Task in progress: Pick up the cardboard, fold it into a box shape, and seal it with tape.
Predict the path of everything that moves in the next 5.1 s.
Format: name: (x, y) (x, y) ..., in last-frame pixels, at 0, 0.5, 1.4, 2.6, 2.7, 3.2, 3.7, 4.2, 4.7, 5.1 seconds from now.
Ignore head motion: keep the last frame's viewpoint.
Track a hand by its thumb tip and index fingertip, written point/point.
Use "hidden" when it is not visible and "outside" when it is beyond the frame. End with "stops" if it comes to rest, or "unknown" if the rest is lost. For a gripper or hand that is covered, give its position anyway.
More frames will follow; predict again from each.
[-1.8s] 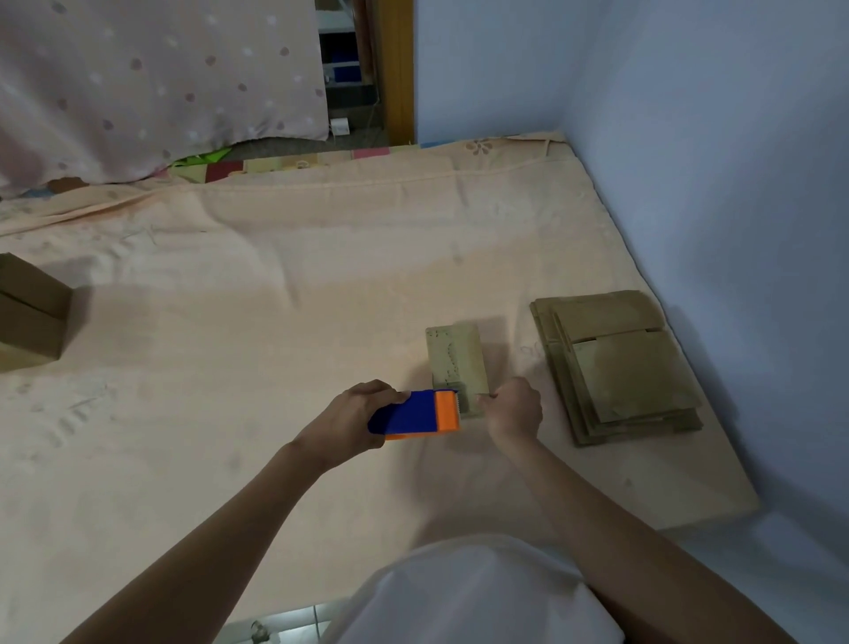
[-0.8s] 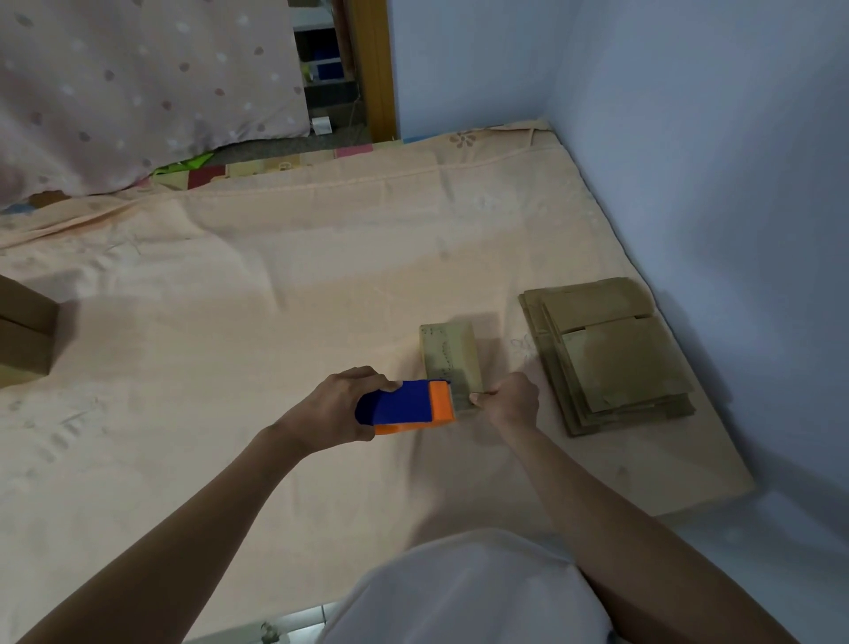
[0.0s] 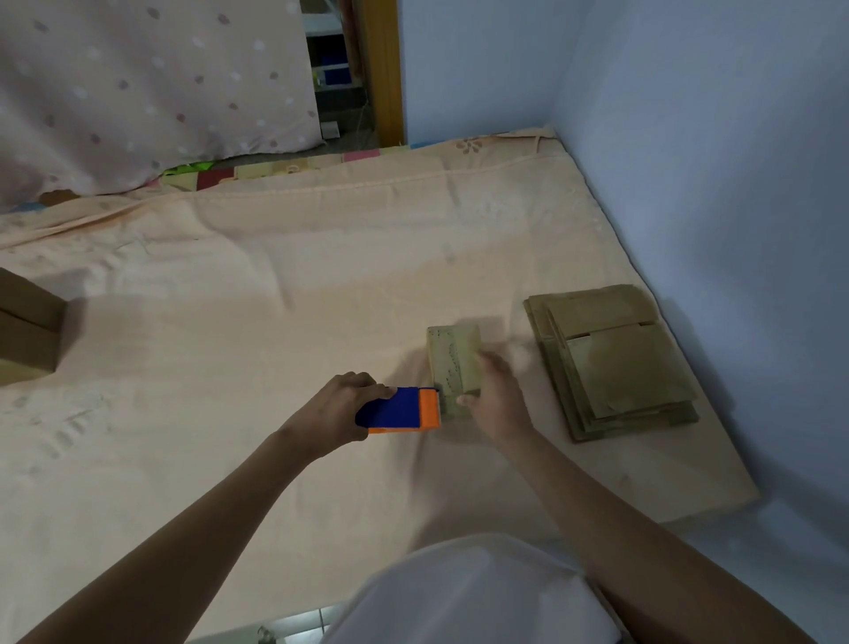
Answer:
blue and orange tape dispenser: (397, 410) (397, 409) (389, 412) (374, 415) (374, 415) (374, 416) (376, 416) (363, 414) (370, 409) (391, 413)
left hand: (362, 426)/(390, 390) (366, 424)/(391, 388) (352, 427)/(378, 390) (336, 434)/(363, 394) (339, 435)/(364, 395) (338, 438)/(365, 396) (337, 438)/(364, 398) (327, 437)/(351, 398) (340, 422)/(368, 394) (391, 417)/(397, 395)
right hand: (464, 398)/(474, 358) (447, 403)/(444, 345) (454, 395)/(438, 345) (443, 403)/(440, 349) stops

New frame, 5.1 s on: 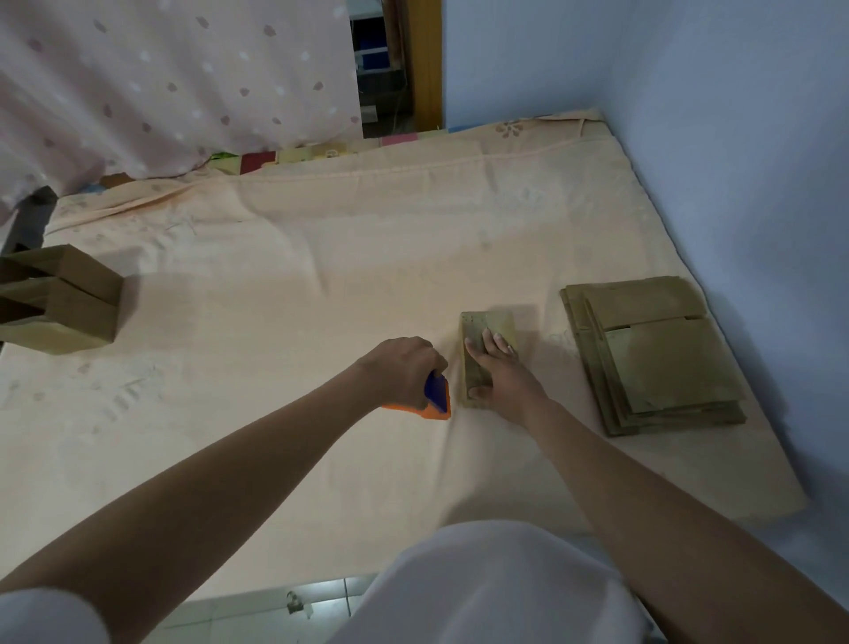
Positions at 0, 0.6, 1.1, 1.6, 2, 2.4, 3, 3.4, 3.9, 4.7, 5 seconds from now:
blue and orange tape dispenser: (423, 396) (365, 347) (389, 382) stops
left hand: (423, 399)/(429, 378) (389, 359)/(399, 337) (413, 418)/(419, 396) (455, 398)/(456, 398) (453, 398)/(448, 396) (459, 394)/(462, 390) (460, 382)/(461, 407) (461, 386)/(476, 358) (465, 399)/(472, 360) stops
right hand: (472, 386)/(473, 333) (471, 384)/(473, 334) (471, 387)/(472, 333) (471, 388)/(471, 334) (472, 389)/(471, 335) (471, 388)/(472, 335) (488, 376)/(474, 335) (513, 359)/(482, 338) (535, 396)/(510, 356) (515, 404)/(511, 351) (518, 399)/(512, 350)

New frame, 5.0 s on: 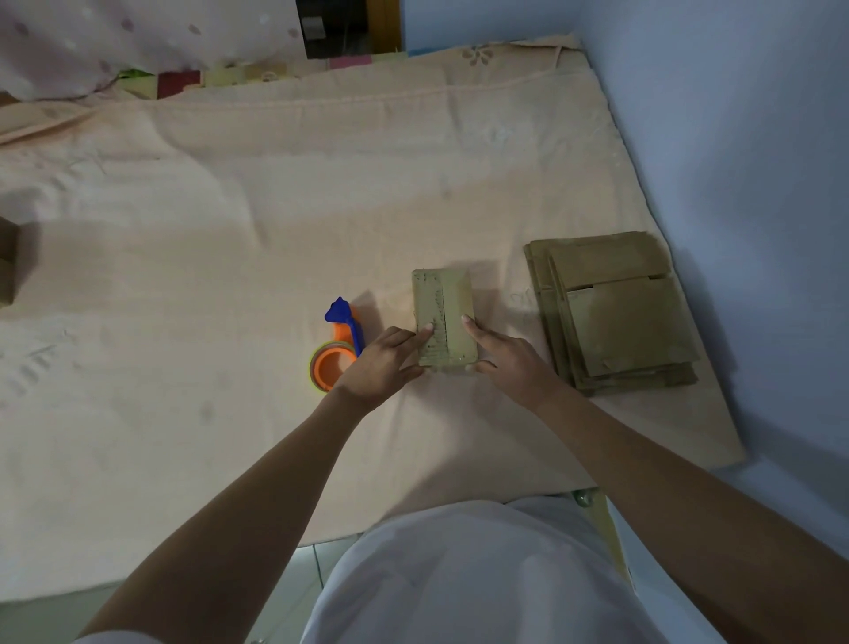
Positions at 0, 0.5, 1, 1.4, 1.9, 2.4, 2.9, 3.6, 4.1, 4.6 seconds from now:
small folded cardboard box: (444, 319) (444, 319) (445, 319) (442, 321) (444, 320) (443, 320) (439, 320) (453, 336) (452, 323) (440, 329)
left hand: (422, 367)/(424, 320) (431, 350)/(428, 320) (429, 365)/(428, 318) (440, 377)/(428, 320) (424, 371)/(429, 325) (417, 364)/(429, 318) (424, 305)/(437, 271) (398, 324)/(404, 318) (414, 316)/(436, 291) (407, 340)/(413, 322)
right hand: (473, 365)/(468, 313) (461, 356)/(466, 314) (462, 361)/(464, 310) (461, 378)/(466, 312) (473, 368)/(464, 312) (484, 357)/(461, 313) (457, 389)/(446, 382) (481, 328)/(482, 325) (481, 351)/(475, 350) (474, 314)/(461, 321)

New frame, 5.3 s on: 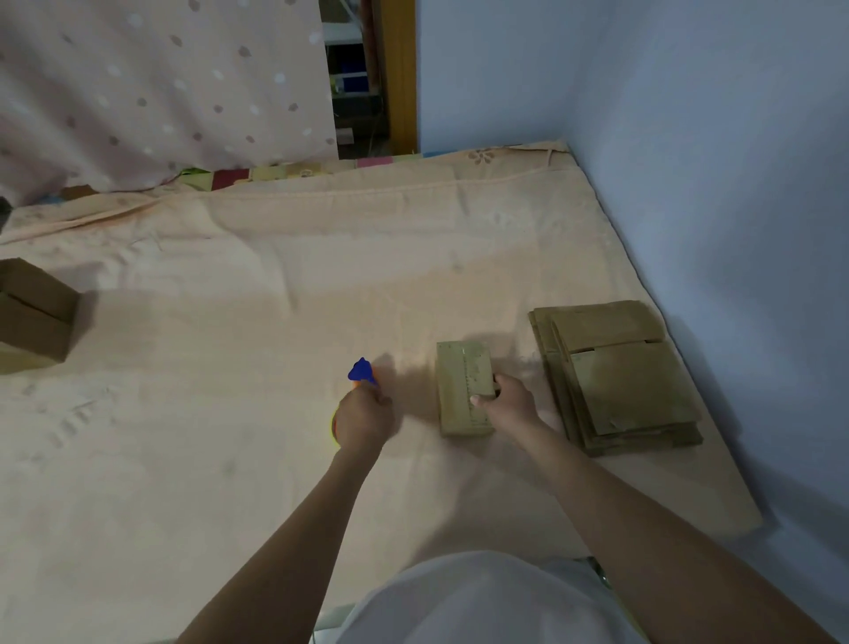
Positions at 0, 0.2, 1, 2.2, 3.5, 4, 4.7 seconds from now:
blue and orange tape dispenser: (357, 401) (362, 401) (381, 362) (446, 403) (441, 416) (440, 419) (438, 423)
left hand: (374, 400)/(381, 408) (378, 419)/(368, 424) (376, 399)/(364, 364) (432, 413)/(438, 381) (412, 437)/(430, 404) (403, 443)/(427, 404) (406, 446)/(424, 408)
right hand: (472, 397)/(479, 384) (474, 397)/(481, 385) (473, 396)/(483, 393) (483, 416)/(498, 394) (489, 407)/(490, 414) (490, 417)/(489, 416) (497, 415)/(492, 412)

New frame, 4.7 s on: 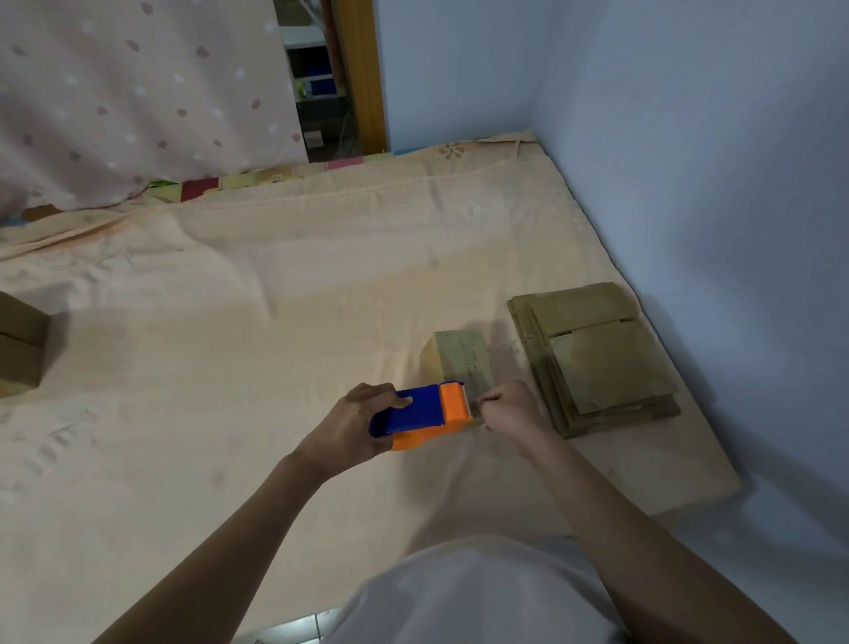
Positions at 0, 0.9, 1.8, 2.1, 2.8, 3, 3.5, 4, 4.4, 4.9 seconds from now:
blue and orange tape dispenser: (422, 414) (421, 410) (425, 411) (412, 415) (404, 420) (404, 419) (413, 417) stops
left hand: (393, 440)/(408, 401) (392, 442)/(409, 401) (395, 432)/(416, 398) (374, 437)/(399, 407) (369, 442)/(386, 413) (371, 437)/(387, 413) (381, 432)/(395, 415) stops
right hand: (481, 403)/(475, 400) (503, 398)/(507, 413) (507, 411)/(500, 406) (496, 406)/(490, 411) (489, 402)/(482, 412) (492, 401)/(484, 407) (497, 397)/(496, 406) (489, 394)/(489, 403) (471, 401)/(489, 405) (477, 404)/(493, 404)

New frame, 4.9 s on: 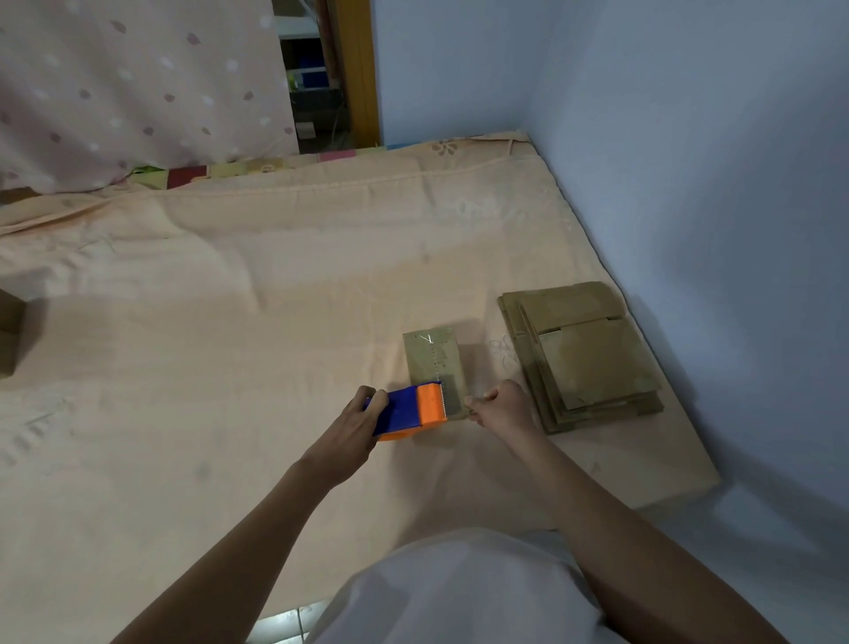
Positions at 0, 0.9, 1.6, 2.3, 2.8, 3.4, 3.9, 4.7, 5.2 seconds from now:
blue and orange tape dispenser: (405, 410) (416, 409) (414, 409) (394, 405) (357, 414) (373, 414) (304, 378) (343, 411) (343, 411)
left hand: (371, 425)/(386, 407) (384, 424)/(402, 394) (378, 427)/(398, 395) (358, 428)/(376, 391) (319, 435)/(343, 399) (346, 420)/(366, 400) (326, 393)/(338, 389) (408, 416)/(418, 419) (414, 413)/(429, 417)
right hand: (467, 398)/(483, 398) (477, 398)/(507, 386) (460, 400)/(471, 402) (456, 399)/(473, 403) (457, 398)/(472, 405) (457, 397)/(473, 407) (453, 398)/(473, 401) (454, 398)/(475, 408) (456, 398)/(479, 406)

